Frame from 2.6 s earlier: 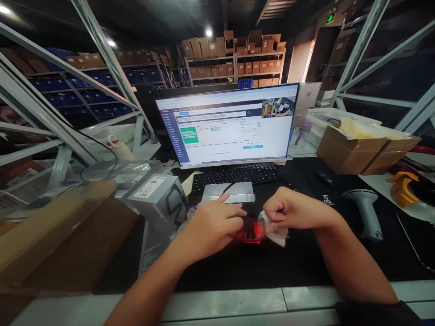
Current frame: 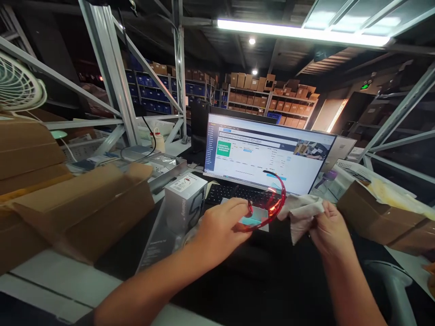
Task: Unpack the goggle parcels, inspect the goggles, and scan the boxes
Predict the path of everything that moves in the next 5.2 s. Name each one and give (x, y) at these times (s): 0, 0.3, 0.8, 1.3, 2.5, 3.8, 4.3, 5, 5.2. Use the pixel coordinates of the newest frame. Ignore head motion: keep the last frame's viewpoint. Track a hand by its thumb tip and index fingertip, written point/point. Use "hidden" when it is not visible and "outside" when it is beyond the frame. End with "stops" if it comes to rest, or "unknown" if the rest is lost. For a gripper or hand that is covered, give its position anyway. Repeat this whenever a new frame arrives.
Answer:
red goggles: (265, 213) (269, 214) (277, 228) (266, 216) (281, 192) (265, 234) (261, 236) (264, 237) (261, 233)
white cleaning cloth: (301, 214) (261, 252) (287, 247) (253, 244) (301, 217) (319, 222) (306, 222) (304, 233) (299, 241)
left hand: (248, 222)/(251, 219) (248, 227)/(257, 219) (259, 249)/(271, 243) (254, 237)/(258, 233) (245, 234)/(258, 222) (243, 230)/(257, 218) (244, 234)/(260, 222) (245, 234)/(260, 221) (243, 231)/(257, 220)
right hand: (312, 203)/(323, 218) (264, 235)/(283, 248) (290, 220)/(311, 233) (262, 245)/(280, 264) (304, 216)/(321, 232) (320, 223)/(337, 226) (305, 229)/(325, 232) (304, 234)/(323, 233) (303, 241)/(310, 238)

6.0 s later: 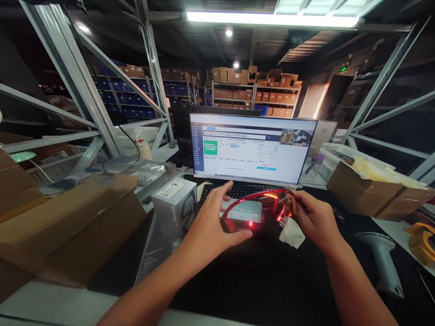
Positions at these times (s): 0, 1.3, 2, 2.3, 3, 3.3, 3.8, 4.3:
red goggles: (260, 208) (266, 217) (294, 186) (290, 192) (283, 189) (287, 176) (288, 163) (275, 169)
small white protective strip: hidden hidden hidden (253, 256) (242, 193) (237, 203) (236, 195) (233, 207)
left hand: (245, 229)/(235, 187) (239, 220)/(248, 218) (239, 243)/(238, 231) (241, 249)/(238, 236) (241, 203)/(239, 209) (228, 191)/(231, 195) (243, 204)/(232, 186) (244, 201)/(237, 199)
right hand: (291, 203)/(284, 202) (278, 209)/(277, 216) (310, 189)/(309, 197) (309, 191)/(307, 198) (302, 189)/(299, 195) (303, 185)/(303, 192) (299, 184)/(298, 190) (288, 188)/(286, 193)

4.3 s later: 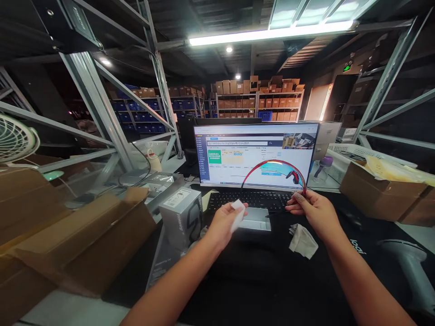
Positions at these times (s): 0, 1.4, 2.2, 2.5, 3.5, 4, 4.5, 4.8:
red goggles: (277, 174) (279, 175) (270, 189) (264, 204) (296, 185) (295, 188) (307, 228) (310, 306)
small white protective strip: (237, 215) (240, 214) (234, 220) (233, 233) (310, 194) (305, 193) (298, 229) (307, 299)
grey drawstring pouch: (198, 239) (198, 239) hidden hidden (216, 246) (233, 235) (245, 254) (243, 247)
left hand: (248, 208)/(241, 206) (245, 211)/(240, 211) (235, 201)/(241, 208) (236, 207)/(235, 216) (216, 240)/(220, 239) (224, 256)/(228, 262) (232, 320)/(239, 315) (237, 267)/(247, 262)
right hand: (292, 193)/(292, 199) (292, 194)/(292, 200) (295, 214)/(298, 223) (286, 220)/(291, 228) (312, 189)/(313, 185) (311, 193)/(308, 188) (328, 242)/(324, 226) (347, 325)/(341, 311)

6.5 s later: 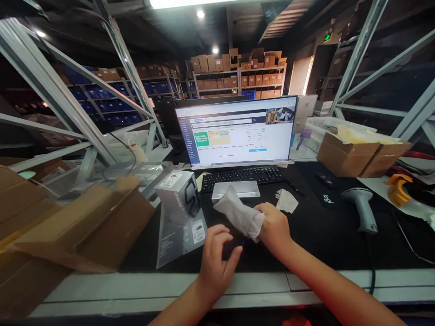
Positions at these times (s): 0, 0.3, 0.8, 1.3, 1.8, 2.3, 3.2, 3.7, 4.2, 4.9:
grey drawstring pouch: (239, 213) (238, 212) (248, 215) (252, 206) (244, 207) (253, 154) (233, 237) (249, 232) hidden hidden
black goggle case: (246, 224) (246, 224) (246, 224) (246, 224) (247, 227) (253, 241) (248, 251) (256, 249) (252, 241) (239, 247)
left hand: (238, 242)/(237, 236) (245, 239)/(242, 245) (231, 253)/(225, 267) (235, 205)/(234, 211) (236, 213)/(236, 206) (232, 250)/(240, 248) (236, 259)/(229, 247) (234, 255)/(237, 236) (238, 247)/(242, 218) (241, 251)/(249, 228)
right hand: (254, 213)/(253, 220) (256, 216)/(256, 225) (295, 208)/(292, 209) (292, 194)/(289, 188) (257, 211)/(248, 194) (249, 152)/(249, 145) (243, 239)/(231, 231) (274, 263)/(264, 236) (285, 245)/(275, 224) (248, 238)/(256, 250)

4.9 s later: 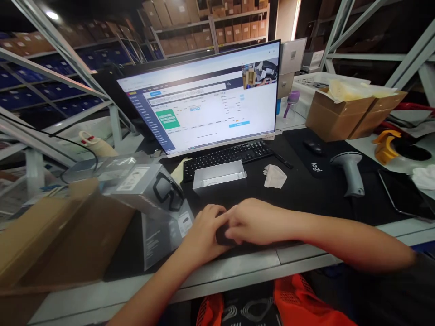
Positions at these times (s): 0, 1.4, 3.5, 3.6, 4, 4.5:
black goggle case: (228, 234) (229, 174) (229, 205) (231, 205) (225, 212) (228, 211)
white inner box tray: (219, 174) hidden (233, 205) (236, 204) (229, 212) (233, 209)
left hand: (229, 240)/(234, 216) (218, 197)/(206, 164) (216, 235)/(217, 228) (216, 235)/(218, 227) (206, 229)/(204, 218) (136, 191)/(108, 186)
right hand: (231, 232)/(240, 243) (234, 181)/(230, 143) (245, 197)/(255, 190) (246, 192)/(254, 187) (244, 229)/(242, 213) (243, 226)/(247, 216)

